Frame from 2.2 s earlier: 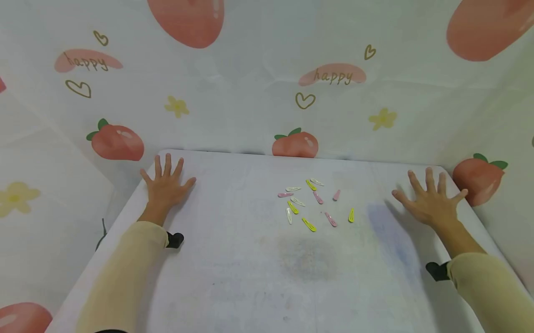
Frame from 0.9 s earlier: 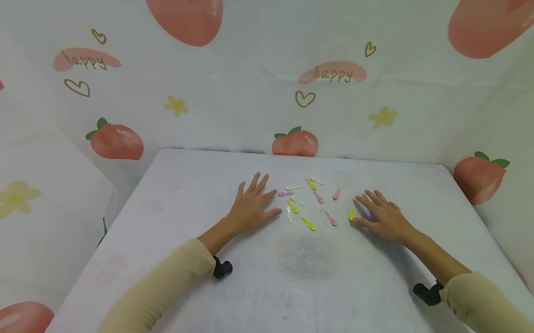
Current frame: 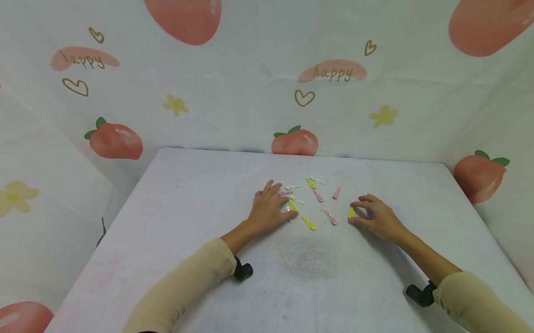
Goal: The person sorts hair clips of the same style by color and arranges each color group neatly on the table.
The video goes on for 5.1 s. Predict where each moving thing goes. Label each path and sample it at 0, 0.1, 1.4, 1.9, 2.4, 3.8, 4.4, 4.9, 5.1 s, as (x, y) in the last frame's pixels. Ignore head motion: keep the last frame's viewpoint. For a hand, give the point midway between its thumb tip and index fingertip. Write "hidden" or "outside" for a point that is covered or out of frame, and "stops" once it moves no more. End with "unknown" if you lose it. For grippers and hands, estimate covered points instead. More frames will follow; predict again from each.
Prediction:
yellow hair clip: (293, 205) (292, 205) (258, 200) (220, 202) (222, 203) stops
left hand: (291, 206) (292, 206) (256, 201) (215, 203) (218, 204) (293, 229) (306, 227) (308, 224) (306, 223)

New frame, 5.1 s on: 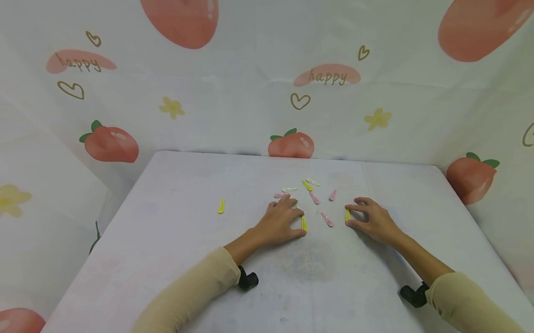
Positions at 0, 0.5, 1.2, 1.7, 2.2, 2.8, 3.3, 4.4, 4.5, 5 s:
yellow hair clip: (304, 223) (252, 207) (228, 205) stops
yellow hair clip: (347, 216) (347, 216) (348, 216) (348, 215) (317, 201) (250, 206) (238, 207) stops
left hand: (302, 224) (250, 208) (224, 206) stops
right hand: (347, 216) (346, 216) (347, 216) (346, 216) (315, 202) (245, 206) (233, 208) (285, 186) (294, 185) (310, 183)

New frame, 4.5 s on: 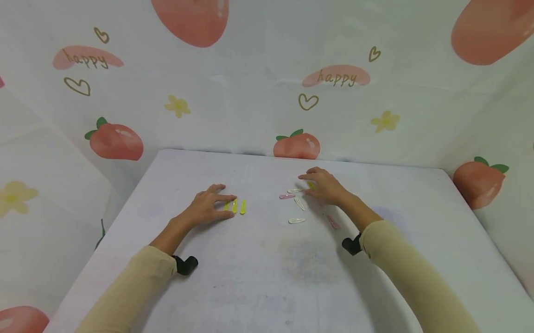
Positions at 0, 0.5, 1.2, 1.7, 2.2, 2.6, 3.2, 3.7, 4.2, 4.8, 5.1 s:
yellow hair clip: (311, 185) (311, 185) (312, 187) (312, 186) (284, 194) (258, 207) (253, 207) stops
right hand: (300, 186) (316, 184) (311, 186) (310, 186) (280, 196) (255, 208) (248, 207) (253, 205) (301, 208) (331, 221) (330, 221)

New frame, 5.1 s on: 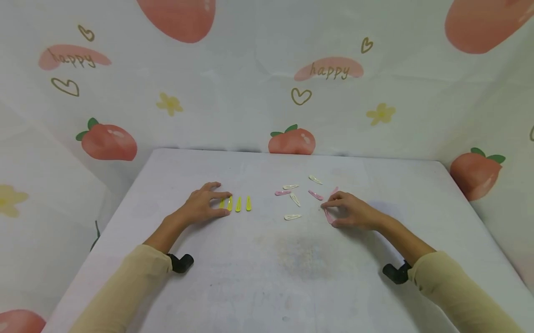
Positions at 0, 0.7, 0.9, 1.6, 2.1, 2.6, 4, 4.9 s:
pink hair clip: (282, 193) (282, 193) (282, 193) (283, 194) (281, 193) (282, 193) (235, 217) (217, 225)
left hand: (226, 204) (229, 203) (236, 195) (275, 194) (278, 200) (280, 195) (233, 218) (214, 227)

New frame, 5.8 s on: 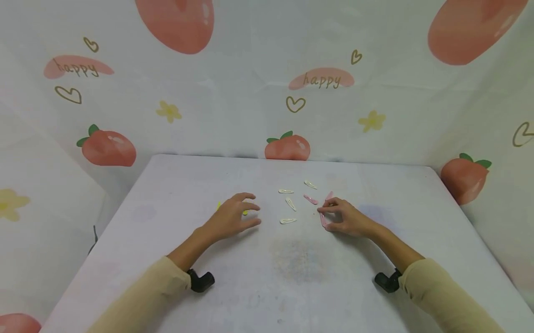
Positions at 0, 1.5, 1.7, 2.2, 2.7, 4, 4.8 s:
pink hair clip: (310, 200) (311, 199) (307, 201) (262, 214) (228, 224) (223, 227) (223, 227)
pink hair clip: (323, 219) (323, 219) (323, 220) (323, 220) (323, 220) (250, 223) (234, 228)
left hand: (257, 218) (312, 201) (307, 203) (262, 217) (227, 228) (222, 230) (222, 230)
right hand: (320, 221) (320, 220) (321, 220) (321, 220) (321, 220) (245, 224) (228, 232)

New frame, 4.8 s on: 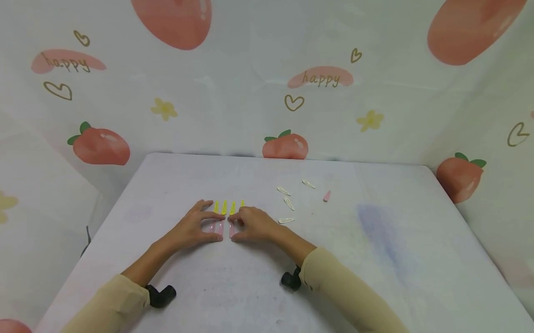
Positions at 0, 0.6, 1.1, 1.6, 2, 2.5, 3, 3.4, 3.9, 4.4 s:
pink hair clip: (326, 196) (326, 196) (326, 196) (328, 195) (328, 195) (319, 196) (272, 213) (247, 225) (243, 227) (242, 227)
right hand: (226, 232) (244, 218) (319, 194) (326, 195) (326, 196) (318, 196) (269, 214) (243, 228) (237, 231) (240, 227)

